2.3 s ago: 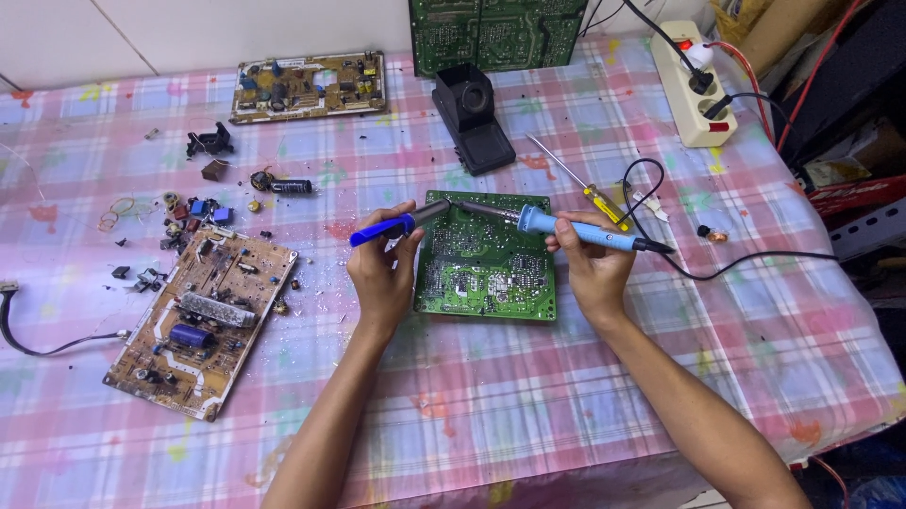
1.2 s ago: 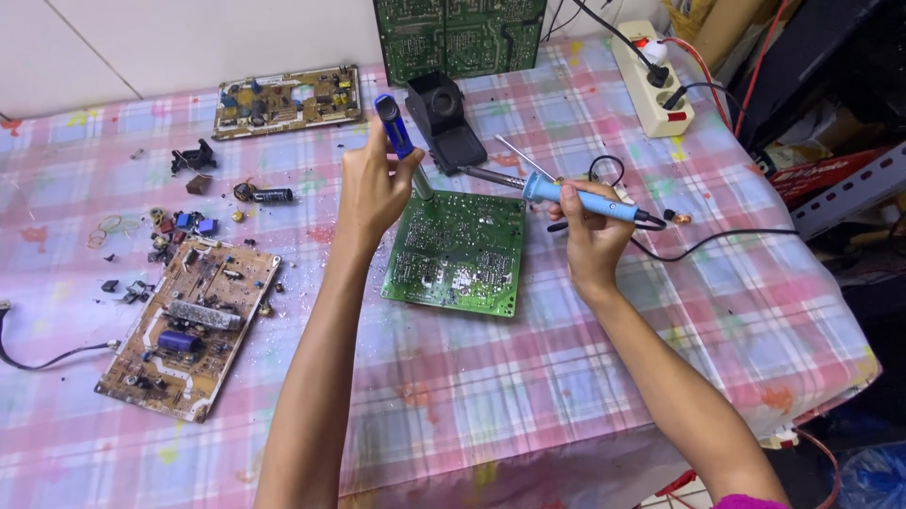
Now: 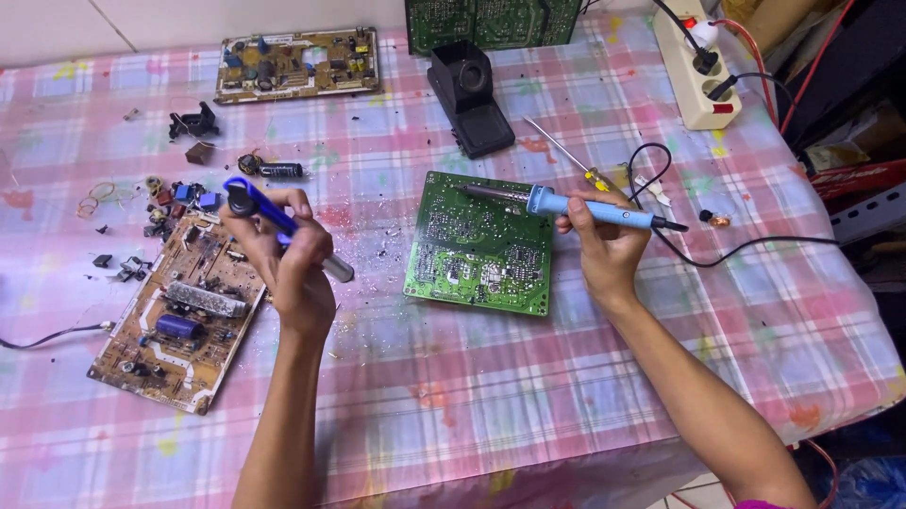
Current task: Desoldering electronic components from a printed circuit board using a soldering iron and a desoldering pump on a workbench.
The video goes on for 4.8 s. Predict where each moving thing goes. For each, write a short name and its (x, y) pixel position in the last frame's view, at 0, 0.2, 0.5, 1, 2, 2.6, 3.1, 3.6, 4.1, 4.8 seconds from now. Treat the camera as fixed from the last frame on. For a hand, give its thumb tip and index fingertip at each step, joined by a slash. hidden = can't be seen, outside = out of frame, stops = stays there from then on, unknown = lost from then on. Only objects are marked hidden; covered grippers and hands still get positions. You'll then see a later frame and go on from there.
light blue soldering iron: (569, 206) (570, 208) (571, 207) (569, 207) (579, 200) (542, 224) stops
blue and silver desoldering pump: (287, 228) (301, 245) (292, 240) (294, 250) (312, 210) (316, 217) stops
left hand: (297, 227)/(260, 192) (239, 233)/(314, 240) (252, 238)/(295, 223) (262, 232)/(235, 243) (315, 208)/(287, 197) (307, 206)/(287, 206) stops
right hand: (571, 195)/(571, 193) (572, 195)/(573, 193) (574, 196)/(575, 194) (573, 195)/(574, 193) (587, 189)/(589, 184) (550, 216)/(549, 213) (545, 220)/(543, 216) stops

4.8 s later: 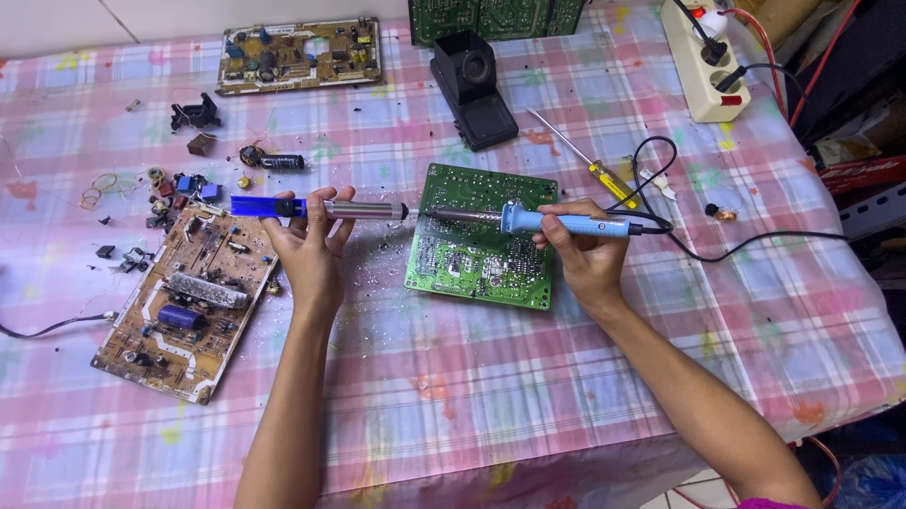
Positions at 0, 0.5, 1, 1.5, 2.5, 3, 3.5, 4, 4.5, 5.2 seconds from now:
light blue soldering iron: (539, 221) (548, 215) (550, 214) (554, 212) (576, 195) (585, 191) (573, 197) stops
blue and silver desoldering pump: (317, 209) (306, 205) (299, 210) (278, 219) (262, 209) (349, 212) (344, 217) (301, 217) (291, 249) (322, 223)
left hand: (311, 197)/(290, 196) (329, 198)/(292, 189) (324, 202)/(293, 195) (273, 204)/(277, 200) (262, 218)/(228, 216) (375, 216)/(325, 191) (371, 217)/(325, 190) (286, 210)/(309, 201) (266, 233)/(239, 232) (349, 207)/(305, 185)
right hand: (547, 216)/(545, 212) (557, 210)/(557, 205) (558, 209)/(557, 204) (563, 205)/(562, 202) (590, 192)/(591, 189) (592, 178)/(593, 177) (577, 188)/(577, 185) (582, 186)/(582, 182) stops

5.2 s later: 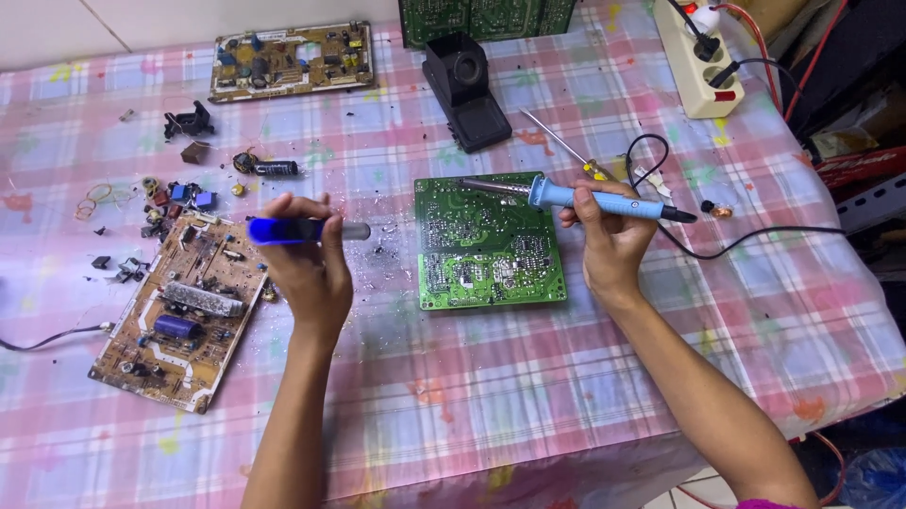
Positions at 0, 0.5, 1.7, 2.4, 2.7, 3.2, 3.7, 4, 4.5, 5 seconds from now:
light blue soldering iron: (571, 197) (566, 198) (553, 200) (520, 127) (486, 93) (448, 82) (429, 85) (422, 91) (426, 87) (432, 86)
blue and silver desoldering pump: (311, 230) (327, 214) (372, 218) (397, 234) (396, 233) (396, 233) (392, 232) (387, 231) (369, 220) (374, 219)
left hand: (339, 213)/(293, 193) (351, 213)/(319, 198) (389, 225)/(369, 204) (409, 247)/(397, 224) (409, 249)/(398, 225) (408, 247)/(398, 222) (407, 247)/(396, 223) (403, 243)/(386, 217) (389, 230)/(359, 206) (392, 228)/(367, 206)
right hand: (578, 184)/(579, 180) (573, 186)/(575, 182) (558, 189)/(559, 188) (512, 114)/(516, 120) (468, 88)/(479, 99) (435, 90)/(442, 105) (416, 98)/(429, 108) (414, 112)/(429, 116) (416, 108)/(431, 108) (422, 108)/(427, 106)

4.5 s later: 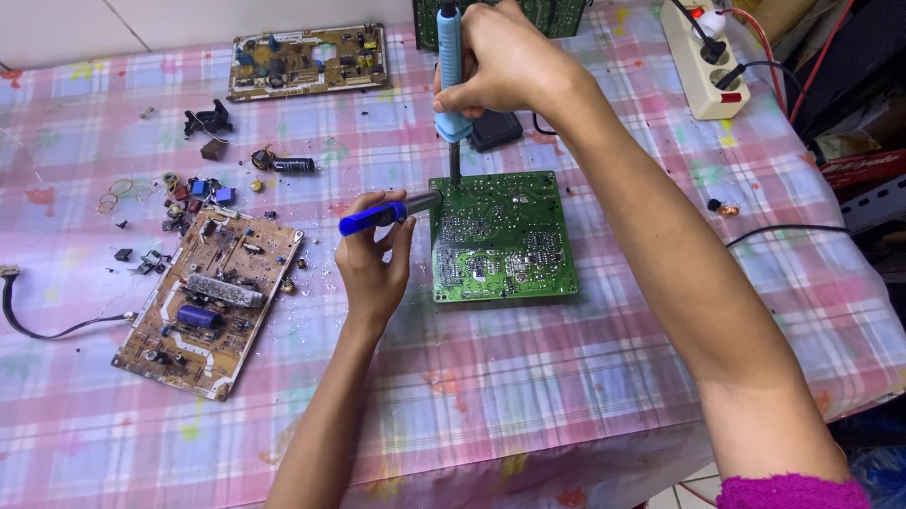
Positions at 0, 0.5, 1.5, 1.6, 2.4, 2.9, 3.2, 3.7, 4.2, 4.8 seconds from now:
light blue soldering iron: (450, 85) (456, 84) (452, 77) (455, 78) (455, 80) (529, 95) (564, 130) (619, 154) (636, 158) (611, 172)
blue and silver desoldering pump: (392, 212) (397, 211) (404, 215) (403, 216) (406, 216) (407, 217) (413, 215) (449, 188) (471, 114) (352, 168)
left hand: (411, 222)/(383, 199) (414, 221)/(391, 199) (419, 225)/(394, 202) (419, 226)/(394, 202) (422, 226)/(396, 205) (423, 227)/(396, 205) (429, 225)/(404, 207) (461, 203)/(455, 178) (469, 130)/(470, 82) (379, 172)/(361, 147)
right hand: (440, 105)/(455, 105) (446, 105)/(451, 103) (442, 96)/(470, 109) (448, 95)/(464, 107) (447, 98)/(473, 110) (513, 92)/(526, 94) (557, 119)/(562, 120) (622, 136)/(623, 138) (637, 144)/(637, 145) (613, 154)/(613, 156)

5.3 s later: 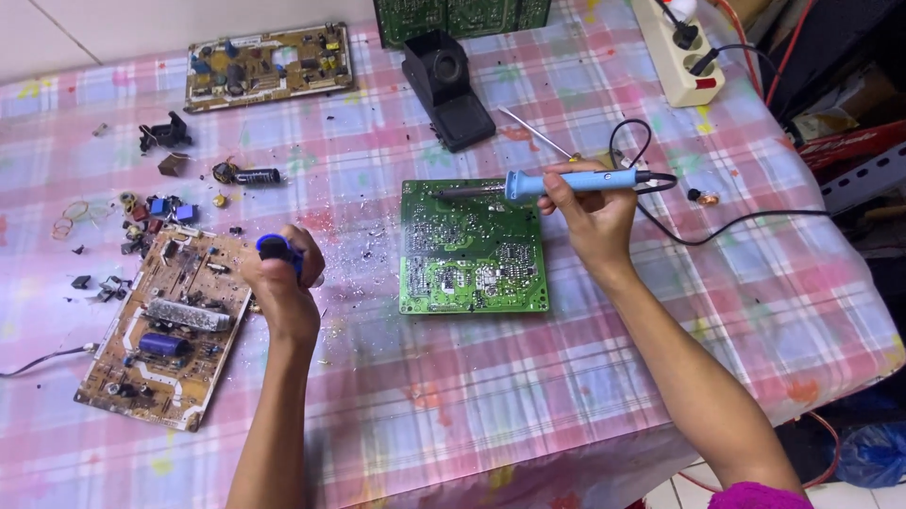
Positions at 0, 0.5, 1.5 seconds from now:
blue and silver desoldering pump: (290, 260) (271, 268) (339, 240)
left hand: (264, 273)/(316, 273) (219, 267)/(238, 244) (368, 235)/(342, 221)

